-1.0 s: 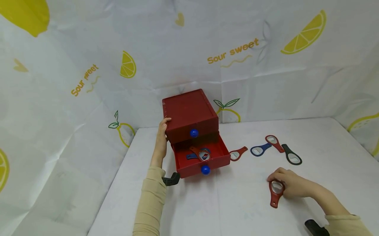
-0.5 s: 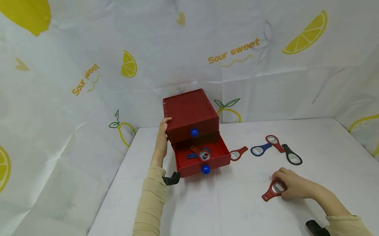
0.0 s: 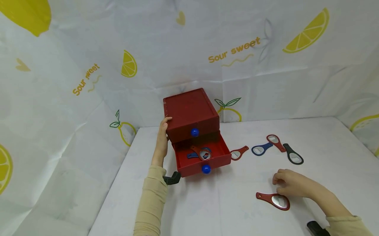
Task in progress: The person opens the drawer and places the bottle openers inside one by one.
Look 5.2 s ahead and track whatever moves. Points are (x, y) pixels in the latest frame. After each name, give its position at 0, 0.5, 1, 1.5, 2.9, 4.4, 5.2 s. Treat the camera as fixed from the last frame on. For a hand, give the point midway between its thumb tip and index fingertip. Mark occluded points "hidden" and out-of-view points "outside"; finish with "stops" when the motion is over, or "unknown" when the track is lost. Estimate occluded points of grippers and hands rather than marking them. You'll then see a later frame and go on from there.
red bottle opener: (275, 200) (274, 200) (271, 195) (269, 186) (210, 144) (205, 153) (205, 153)
right hand: (282, 191) (285, 201) (284, 200) (281, 191) (220, 145) (227, 139) (288, 145)

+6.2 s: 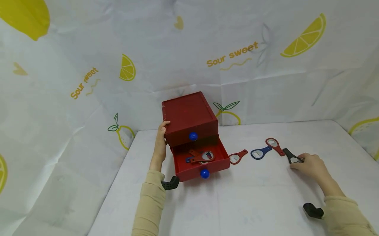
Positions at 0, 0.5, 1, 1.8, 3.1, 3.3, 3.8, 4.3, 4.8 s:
dark green bottle opener: (292, 157) (295, 154) (270, 139) (209, 149) (207, 156) (207, 156) (207, 156) (205, 150) hidden
red middle drawer with blue knob: (201, 163) (201, 163) (201, 163) (201, 163) (201, 163) (201, 163) (201, 163) (199, 156) (196, 150)
right hand: (302, 162) (302, 159) (278, 143) (217, 151) (216, 161) (217, 173) (211, 177) (207, 166) (202, 152)

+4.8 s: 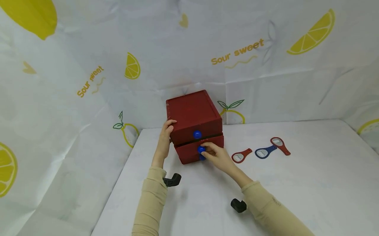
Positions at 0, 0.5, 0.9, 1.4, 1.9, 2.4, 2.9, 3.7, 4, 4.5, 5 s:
red bottom drawer with blue knob: hidden (199, 156) (199, 156) (200, 156) (200, 157) (204, 163) (205, 168) stops
right hand: (205, 150) (206, 149) (209, 155) (207, 157) (207, 160) (210, 171) (212, 183) (221, 173) (236, 150) (248, 153) (249, 158)

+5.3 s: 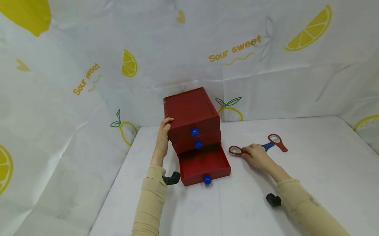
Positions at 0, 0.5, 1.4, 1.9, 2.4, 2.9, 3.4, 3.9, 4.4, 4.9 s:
red bottle opener: (239, 151) (238, 147) (202, 159) (204, 165) (204, 167) stops
blue bottle opener: (266, 147) (266, 147) (266, 147) (266, 147) (266, 147) (266, 147) (266, 147) (264, 150) (264, 151) (257, 146)
right hand: (247, 153) (247, 150) (209, 160) (211, 164) (210, 164) (225, 153) (268, 142) (273, 149) (273, 153) (267, 148)

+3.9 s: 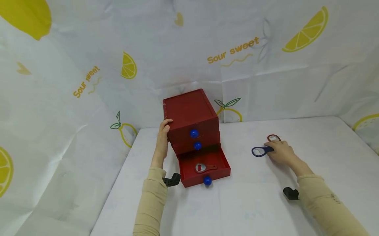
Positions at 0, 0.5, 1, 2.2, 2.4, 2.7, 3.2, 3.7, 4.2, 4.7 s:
blue bottle opener: (262, 151) (262, 151) (255, 146) (203, 159) (203, 161) (204, 165) (204, 166) stops
right hand: (272, 150) (272, 153) (266, 149) (211, 159) (210, 160) (211, 161) (211, 163) (211, 161) (222, 152) (248, 147)

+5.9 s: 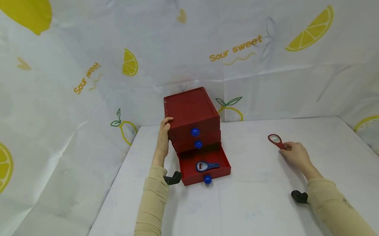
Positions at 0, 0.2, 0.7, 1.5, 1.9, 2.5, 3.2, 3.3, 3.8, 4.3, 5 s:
red bottle opener: (277, 142) (278, 141) (279, 143) (253, 142) (228, 150) (208, 160) (206, 165) stops
right hand: (288, 148) (289, 148) (291, 148) (268, 147) (242, 154) (220, 162) (218, 163) (218, 162) (217, 161) (217, 175) (210, 181)

